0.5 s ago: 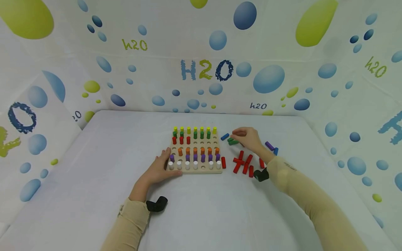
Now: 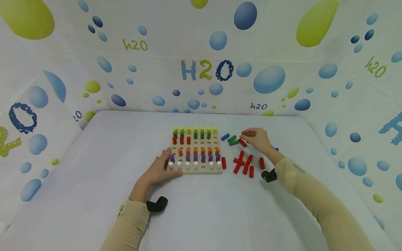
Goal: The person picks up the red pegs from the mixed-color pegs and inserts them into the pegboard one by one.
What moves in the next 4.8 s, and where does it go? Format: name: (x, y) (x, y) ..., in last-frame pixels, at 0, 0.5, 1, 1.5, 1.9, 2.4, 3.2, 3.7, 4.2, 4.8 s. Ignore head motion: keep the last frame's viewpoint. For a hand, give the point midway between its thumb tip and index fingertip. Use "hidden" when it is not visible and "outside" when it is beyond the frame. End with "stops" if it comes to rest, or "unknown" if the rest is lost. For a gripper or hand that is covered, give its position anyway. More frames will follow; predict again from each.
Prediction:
red wooden peg: (242, 143) (242, 143) (242, 142) (240, 142) (239, 141) (241, 138) (239, 136) (234, 136) (227, 137) (216, 139)
right hand: (236, 135) (236, 138) (236, 141) (234, 144) (233, 143) (234, 139) (234, 134) (229, 134) (222, 134) (211, 137)

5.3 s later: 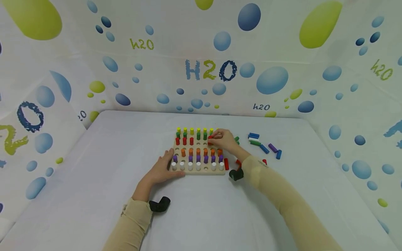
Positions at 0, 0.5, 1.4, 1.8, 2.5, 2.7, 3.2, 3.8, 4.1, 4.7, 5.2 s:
red wooden peg: (210, 140) (204, 141) (198, 138) stops
right hand: (205, 139) (199, 140) (193, 137) (193, 137) (201, 136) (205, 135) (216, 137) (228, 140) (232, 141) (233, 146) (232, 151)

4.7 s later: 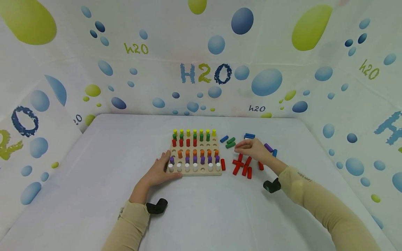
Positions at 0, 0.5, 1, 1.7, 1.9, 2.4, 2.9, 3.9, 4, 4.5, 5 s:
red wooden peg: (238, 164) (238, 164) (238, 164) (236, 162) (236, 162) (236, 162) (234, 160) (237, 155) (237, 155) (238, 153) (234, 151)
right hand: (230, 148) (229, 154) (228, 158) (228, 164) (228, 165) (228, 164) (228, 159) (232, 152) (232, 152) (233, 150) (229, 148)

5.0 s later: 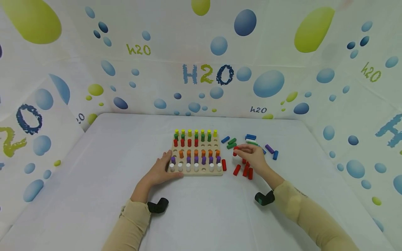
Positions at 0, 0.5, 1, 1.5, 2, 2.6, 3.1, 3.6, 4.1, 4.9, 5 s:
red wooden peg: (236, 151) (226, 146) (215, 143) (209, 142) (204, 142) stops
right hand: (230, 148) (222, 142) (211, 140) (204, 139) (200, 139) (198, 141) (198, 141) (202, 140) (213, 138) (229, 139) (231, 139)

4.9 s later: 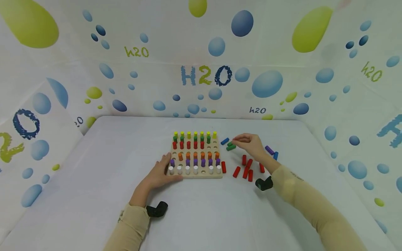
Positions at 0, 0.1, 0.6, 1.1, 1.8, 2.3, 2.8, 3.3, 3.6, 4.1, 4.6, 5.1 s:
right hand: (228, 140) (230, 141) (237, 143) (239, 146) (238, 159) (238, 164) (236, 166) (236, 161) (238, 157) (244, 153) (245, 151) (240, 149)

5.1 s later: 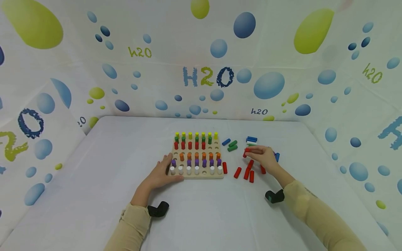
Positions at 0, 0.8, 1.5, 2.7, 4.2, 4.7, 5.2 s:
red wooden peg: (246, 153) (231, 150) (219, 146) (210, 146) stops
right hand: (242, 150) (227, 147) (214, 144) (206, 143) (214, 143) (222, 146) (222, 151)

